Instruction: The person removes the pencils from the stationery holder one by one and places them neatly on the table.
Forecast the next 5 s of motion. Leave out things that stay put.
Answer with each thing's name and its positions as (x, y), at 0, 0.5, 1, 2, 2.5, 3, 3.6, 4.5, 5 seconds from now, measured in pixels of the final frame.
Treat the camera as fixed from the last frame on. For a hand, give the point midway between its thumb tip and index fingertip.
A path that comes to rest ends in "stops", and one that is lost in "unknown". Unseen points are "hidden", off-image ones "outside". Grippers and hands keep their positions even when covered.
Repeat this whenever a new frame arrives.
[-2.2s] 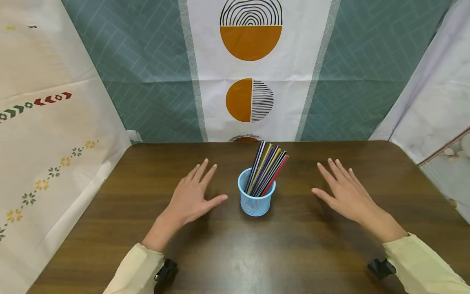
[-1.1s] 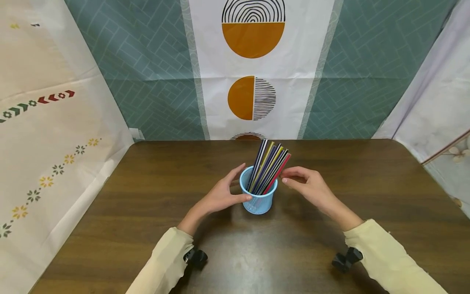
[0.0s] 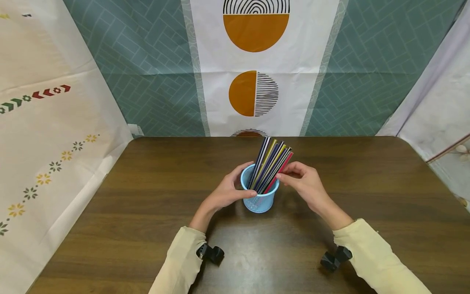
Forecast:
red pencil: (279, 171) (279, 172) (280, 171) (282, 157) (288, 147) (292, 151) (299, 157) (295, 174) (294, 185)
right hand: (278, 175) (277, 173) (278, 172) (282, 151) (290, 139) (291, 139) (295, 142) (292, 155) (290, 165)

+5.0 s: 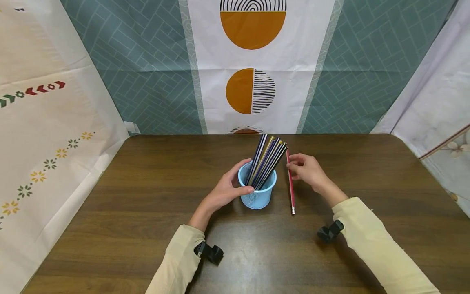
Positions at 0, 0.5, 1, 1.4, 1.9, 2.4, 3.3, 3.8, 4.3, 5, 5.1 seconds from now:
right hand: (287, 163) (284, 170) (284, 172) (284, 170) (284, 171) (287, 167) (281, 163) (276, 166) stops

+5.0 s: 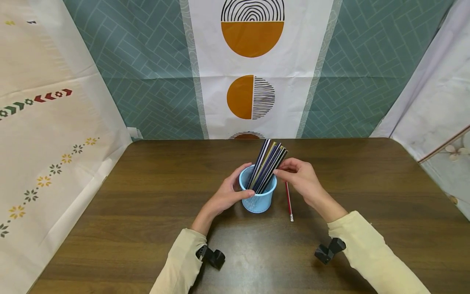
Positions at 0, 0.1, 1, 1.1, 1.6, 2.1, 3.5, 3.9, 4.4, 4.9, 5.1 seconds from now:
black striped pencil: (275, 171) (275, 172) (278, 168) (278, 167) (279, 161) (281, 153) (298, 167) (300, 171) (299, 177) (298, 183) (297, 184)
right hand: (275, 170) (275, 169) (278, 162) (278, 161) (279, 154) (283, 146) (295, 148) (296, 153) (295, 160) (293, 166) (293, 167)

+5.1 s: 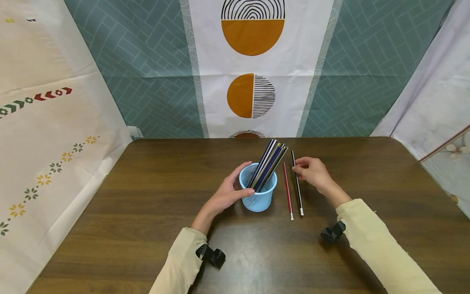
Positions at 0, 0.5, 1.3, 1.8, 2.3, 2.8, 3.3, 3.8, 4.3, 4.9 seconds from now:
right hand: (293, 166) (291, 169) (290, 172) (291, 172) (293, 170) (290, 164) (282, 167) (275, 169) (273, 168) (272, 166)

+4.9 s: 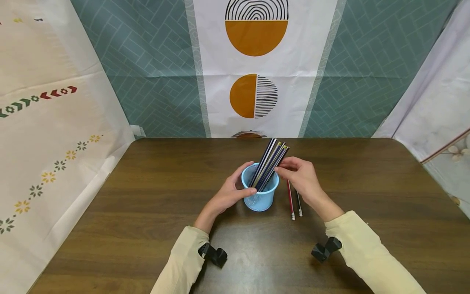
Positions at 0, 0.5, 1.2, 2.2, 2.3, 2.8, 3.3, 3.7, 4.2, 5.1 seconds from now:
black and silver striped pencil: (276, 169) (279, 164) hidden (301, 141) (302, 143) hidden (309, 157) (308, 164) (306, 174) (305, 182)
right hand: (275, 166) (280, 161) (285, 153) (297, 135) (297, 137) (302, 142) (300, 150) (300, 155) (302, 161) (301, 171)

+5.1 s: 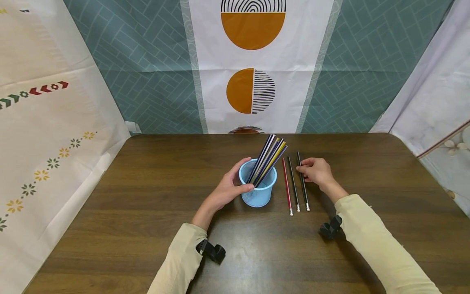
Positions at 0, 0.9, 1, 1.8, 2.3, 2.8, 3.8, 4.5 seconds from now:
right hand: (298, 167) (298, 168) (297, 168) (300, 165) (293, 160) (280, 163) (272, 164) (274, 164)

